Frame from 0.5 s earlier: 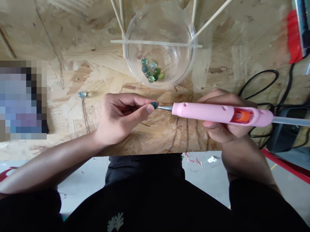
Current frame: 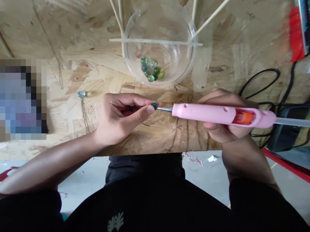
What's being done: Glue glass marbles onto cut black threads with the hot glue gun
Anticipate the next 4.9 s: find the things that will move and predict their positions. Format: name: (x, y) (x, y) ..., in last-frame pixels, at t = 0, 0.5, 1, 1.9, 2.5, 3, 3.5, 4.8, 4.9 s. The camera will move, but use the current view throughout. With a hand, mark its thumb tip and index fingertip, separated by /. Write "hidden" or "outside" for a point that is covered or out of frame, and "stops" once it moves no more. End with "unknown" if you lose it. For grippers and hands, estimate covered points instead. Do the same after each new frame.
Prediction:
right hand: (199, 127)/(193, 114) (197, 129)/(196, 116) (199, 128)/(197, 117) (193, 129)/(199, 116) (193, 128)/(199, 116) (194, 131)/(206, 124) (196, 133)/(198, 120) (200, 125)/(198, 118) (200, 125)/(198, 118)

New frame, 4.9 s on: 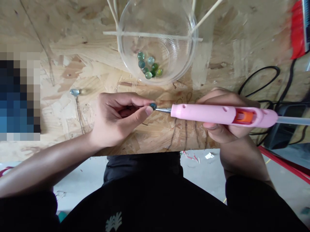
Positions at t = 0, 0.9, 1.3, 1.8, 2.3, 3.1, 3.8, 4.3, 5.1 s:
left hand: (160, 111)/(156, 110) (160, 114)/(158, 111) (160, 113)/(156, 110) (162, 116)/(157, 111) (162, 118)/(158, 110) (160, 112)/(157, 110) (164, 114)/(156, 112) (161, 113)/(156, 111) (164, 113)/(156, 112)

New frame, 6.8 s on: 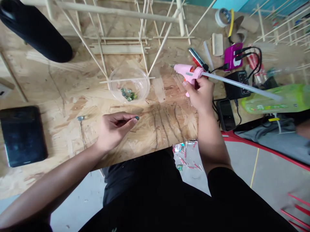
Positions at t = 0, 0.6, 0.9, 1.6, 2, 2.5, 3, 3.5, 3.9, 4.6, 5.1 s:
dark green marble with thread: (137, 118) (138, 118) (139, 119) (132, 117) (135, 122) (139, 125) (146, 145) (146, 164) (145, 144) (149, 129) (142, 138)
left hand: (138, 121)/(137, 120) (138, 120)/(137, 120) (140, 122)/(138, 121) (133, 118)/(134, 118) (135, 124)/(138, 123) (135, 126)/(138, 130) (128, 127)/(142, 128) (125, 128)/(142, 130) (123, 139)/(141, 128) (138, 136)/(136, 137) (138, 139)/(138, 137)
right hand: (184, 82)/(185, 83) (187, 93)/(194, 86) (209, 108)/(205, 111) (190, 120)/(186, 120) (153, 136)/(149, 129) (138, 128)/(135, 125) (143, 147)/(139, 149) (147, 159)/(124, 179) (144, 145)/(134, 145) (145, 134)/(145, 129) (136, 144)/(139, 136)

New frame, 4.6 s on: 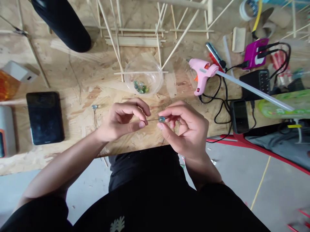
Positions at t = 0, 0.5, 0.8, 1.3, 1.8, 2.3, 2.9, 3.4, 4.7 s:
dark green marble with thread: (162, 119) (154, 127) (148, 131) (140, 127) (122, 136) (117, 132) (103, 112) (103, 114) (101, 108)
left hand: (150, 126)/(147, 127) (152, 127)/(151, 125) (152, 134)/(148, 129) (146, 138)/(140, 132) (115, 140)/(116, 139) (97, 145)/(97, 146) (98, 150)/(102, 151) (104, 157)/(108, 157) (104, 158)/(108, 159)
right hand: (157, 124)/(158, 119) (148, 133)/(151, 126) (142, 138)/(144, 129) (136, 143)/(136, 120) (116, 154)/(121, 133) (110, 144)/(110, 137) (107, 112)/(103, 112) (107, 108)/(105, 110) (106, 107)/(102, 108)

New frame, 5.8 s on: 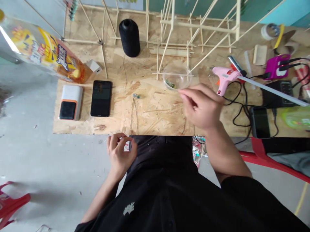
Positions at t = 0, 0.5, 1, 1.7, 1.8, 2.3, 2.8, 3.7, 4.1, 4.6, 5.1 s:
cut black thread: hidden (184, 115) (184, 115) (186, 118) (189, 117) (197, 109) (190, 109) (188, 113) (181, 113) (172, 108) (166, 113)
left hand: (131, 139)/(133, 141) (166, 140)/(166, 143) (180, 142)/(179, 145) (177, 131)/(176, 131) (181, 126)/(180, 119) (192, 114)/(193, 112) (195, 112)/(186, 113) (190, 117)/(183, 117) (190, 115)/(180, 117) (175, 109)/(169, 111) (167, 111)/(165, 115)
right hand: (184, 96)/(174, 93) (211, 112)/(204, 111) (190, 99)/(185, 99) (195, 100)/(192, 104) (198, 101)/(195, 105) (206, 104)/(204, 109) (195, 112)/(192, 109) (193, 115)/(191, 113) (183, 114)/(180, 117) (179, 103)/(178, 108) (170, 83)/(170, 85)

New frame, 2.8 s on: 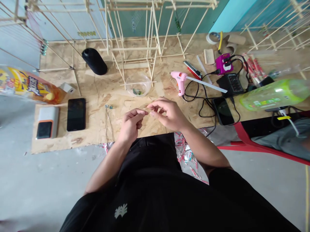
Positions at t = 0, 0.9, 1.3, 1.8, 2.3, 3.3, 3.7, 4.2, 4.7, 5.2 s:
cut black thread: (147, 111) (147, 115) (143, 116) (136, 113) (134, 118) (134, 123) (135, 124) (134, 123) (134, 119) (141, 125)
pale glass marble: hidden hidden hidden hidden hidden hidden hidden hidden (140, 105) (143, 124)
left hand: (147, 113)/(145, 115) (146, 118)/(144, 119) (146, 116)/(142, 119) (136, 113)/(134, 116) (131, 116)/(132, 120) (131, 121)/(132, 125) (132, 121)/(133, 125) (133, 120)/(133, 125) (131, 119)/(133, 121) (138, 125)/(141, 125)
right hand: (150, 113)/(149, 111) (150, 115)/(148, 114) (142, 116)/(142, 119) (138, 107)/(138, 112) (139, 92)/(139, 93) (137, 87)/(137, 89) (144, 86)/(139, 88) (143, 90)/(140, 89) (140, 105)/(135, 105) (142, 126)/(139, 124)

